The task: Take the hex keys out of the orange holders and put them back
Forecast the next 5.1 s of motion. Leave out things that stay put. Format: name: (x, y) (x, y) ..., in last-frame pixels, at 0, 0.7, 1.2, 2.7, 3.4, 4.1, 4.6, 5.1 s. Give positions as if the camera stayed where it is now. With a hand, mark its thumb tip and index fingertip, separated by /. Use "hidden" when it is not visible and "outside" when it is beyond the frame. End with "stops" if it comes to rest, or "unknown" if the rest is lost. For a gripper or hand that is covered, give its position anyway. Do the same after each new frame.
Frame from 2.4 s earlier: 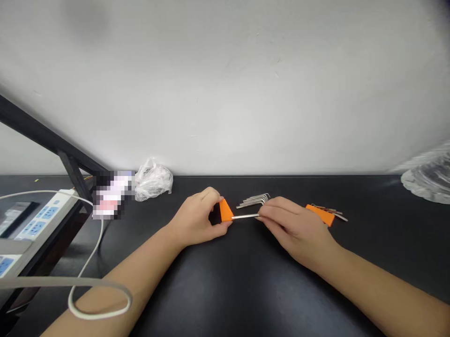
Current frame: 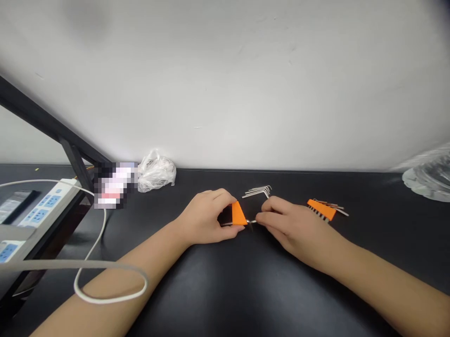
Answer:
silver hex key: (252, 221) (252, 212) (253, 211) (235, 218) (238, 222) (240, 223) hidden hidden
silver hex key: (257, 194) (257, 194) (257, 194) (254, 215) (249, 219) (240, 219) hidden hidden
right hand: (268, 220)/(258, 225) (271, 212)/(262, 216) (272, 213)/(262, 216) (269, 220)/(265, 223) (255, 220)/(253, 222) (262, 209)/(257, 215) (275, 201)/(268, 197) (274, 201)/(269, 199)

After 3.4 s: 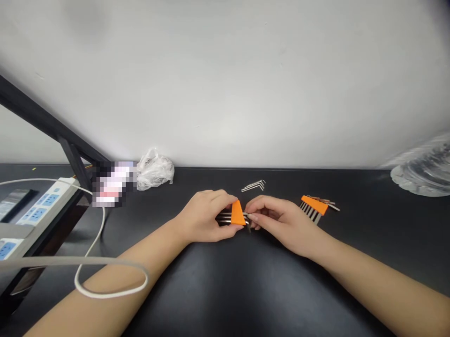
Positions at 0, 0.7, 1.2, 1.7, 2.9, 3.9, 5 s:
medium silver hex key: (253, 188) (253, 188) (253, 190) (254, 192) (252, 208) hidden hidden
thin silver hex key: (254, 185) (254, 185) (254, 185) (254, 185) (254, 185) (247, 202) (253, 206)
left hand: (239, 226)/(238, 205) (242, 229)/(242, 205) (240, 225)/(241, 202) (241, 225)/(240, 203) (239, 222)/(238, 200) (241, 220)/(243, 196) (241, 222)/(243, 197)
right hand: (251, 215)/(249, 218) (257, 205)/(253, 211) (270, 198)/(263, 194) (269, 198)/(265, 196) (270, 214)/(266, 220) (261, 205)/(253, 203) (268, 211)/(264, 217)

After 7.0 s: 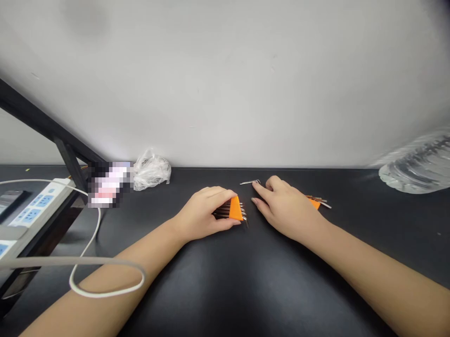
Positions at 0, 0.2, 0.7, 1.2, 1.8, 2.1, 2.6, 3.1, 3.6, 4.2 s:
orange hex key holder: (236, 209) (236, 208) (234, 207) (238, 216) (238, 217) (238, 219) (239, 221) (249, 231) (238, 218) (233, 202)
small silver hex key: (248, 183) (249, 183) (254, 200) (252, 214) (251, 212) (252, 212) (250, 217) (254, 222) hidden hidden
tiny silver hex key: (252, 181) (252, 181) (252, 181) (252, 181) (252, 181) (252, 181) (252, 181) (252, 181) (248, 184) (248, 195)
left hand: (239, 222)/(238, 199) (239, 223)/(238, 198) (238, 221)/(238, 199) (240, 231)/(240, 210) (240, 233)/(242, 209) (241, 234)/(242, 211) (244, 238)/(244, 215) (252, 252)/(253, 222) (242, 233)/(243, 208) (235, 214)/(242, 192)
right hand: (258, 200)/(254, 186) (260, 198)/(254, 185) (270, 204)/(271, 212) (263, 221)/(261, 225) (267, 216)/(258, 219) (272, 219)/(260, 221) (259, 217)/(252, 221) (251, 224)/(256, 225) (261, 188)/(254, 183) (264, 204)/(262, 207)

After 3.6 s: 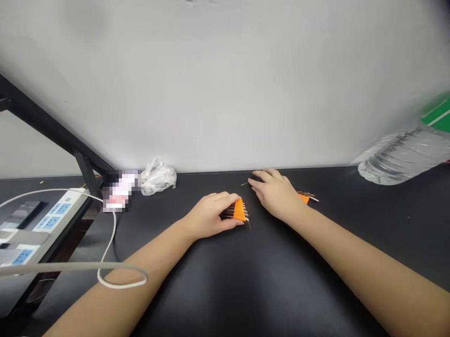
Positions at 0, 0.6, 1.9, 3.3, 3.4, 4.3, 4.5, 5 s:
orange hex key holder: (239, 211) (235, 198) (234, 199) (241, 210) (240, 207) (219, 186) stops
orange hex key holder: (304, 198) (304, 198) (304, 198) (304, 198) (304, 198) (253, 222) (243, 225) (244, 219)
tiny silver hex key: (246, 183) (247, 192) (244, 192) (244, 199) hidden hidden hidden hidden
bunch of silver hex keys: (309, 197) (309, 197) (309, 197) (309, 197) (309, 197) (248, 227) (243, 229) (239, 224)
left hand: (243, 223)/(243, 202) (236, 207)/(241, 189) (237, 209)/(240, 190) (246, 222)/(249, 202) (244, 219)/(247, 200) (253, 239)/(246, 214) (250, 237)/(241, 221) (246, 225)/(244, 213)
right hand: (257, 186)/(251, 182) (261, 198)/(259, 201) (256, 195)/(250, 198) (244, 197)/(249, 199) (243, 195)/(247, 203) (257, 209)/(253, 209) (257, 211)/(249, 211) (246, 216)/(247, 224)

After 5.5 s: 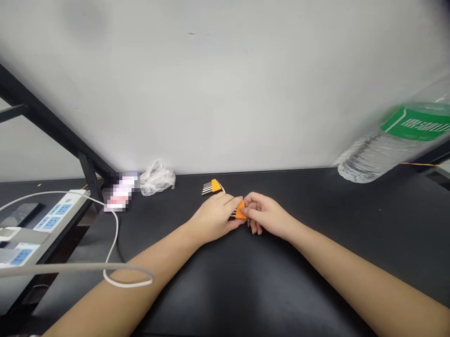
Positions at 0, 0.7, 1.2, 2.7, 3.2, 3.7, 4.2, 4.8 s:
orange hex key holder: (240, 211) (241, 213) (240, 213) (239, 210) (240, 208) (233, 205) stops
bunch of silver hex keys: (236, 214) (237, 216) (238, 214) (239, 212) (237, 210) (251, 204) (253, 203) (256, 204)
left hand: (243, 219)/(242, 208) (242, 220)/(239, 212) (241, 220)/(238, 211) (242, 218)/(237, 207) (243, 216)/(237, 208) (236, 215)/(233, 207) stops
right hand: (241, 209)/(245, 211) (242, 211)/(246, 213) (244, 215)/(243, 213) (245, 204)/(245, 211) (243, 200)/(240, 207) (255, 194)/(252, 201) (261, 195)/(257, 192) (270, 192)/(265, 194)

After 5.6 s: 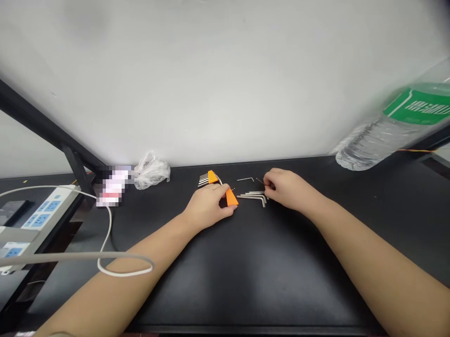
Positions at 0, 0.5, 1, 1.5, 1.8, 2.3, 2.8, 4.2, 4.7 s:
orange hex key holder: (231, 198) (232, 198) (232, 198) (232, 198) (232, 198) (239, 204) (232, 199) (229, 203) (229, 203)
small silver hex key: (245, 179) (245, 179) (245, 179) (253, 187) hidden hidden hidden hidden hidden
tiny silver hex key: hidden hidden hidden (233, 189) (234, 189) (241, 193) (260, 180) hidden hidden
right hand: (271, 188)/(271, 190) (273, 188)/(268, 189) (255, 199)/(253, 196) (264, 196)/(260, 194) (256, 203)/(253, 200) (246, 197)/(244, 197) (272, 182)/(269, 185) (264, 193)/(252, 193) (259, 200)/(254, 200)

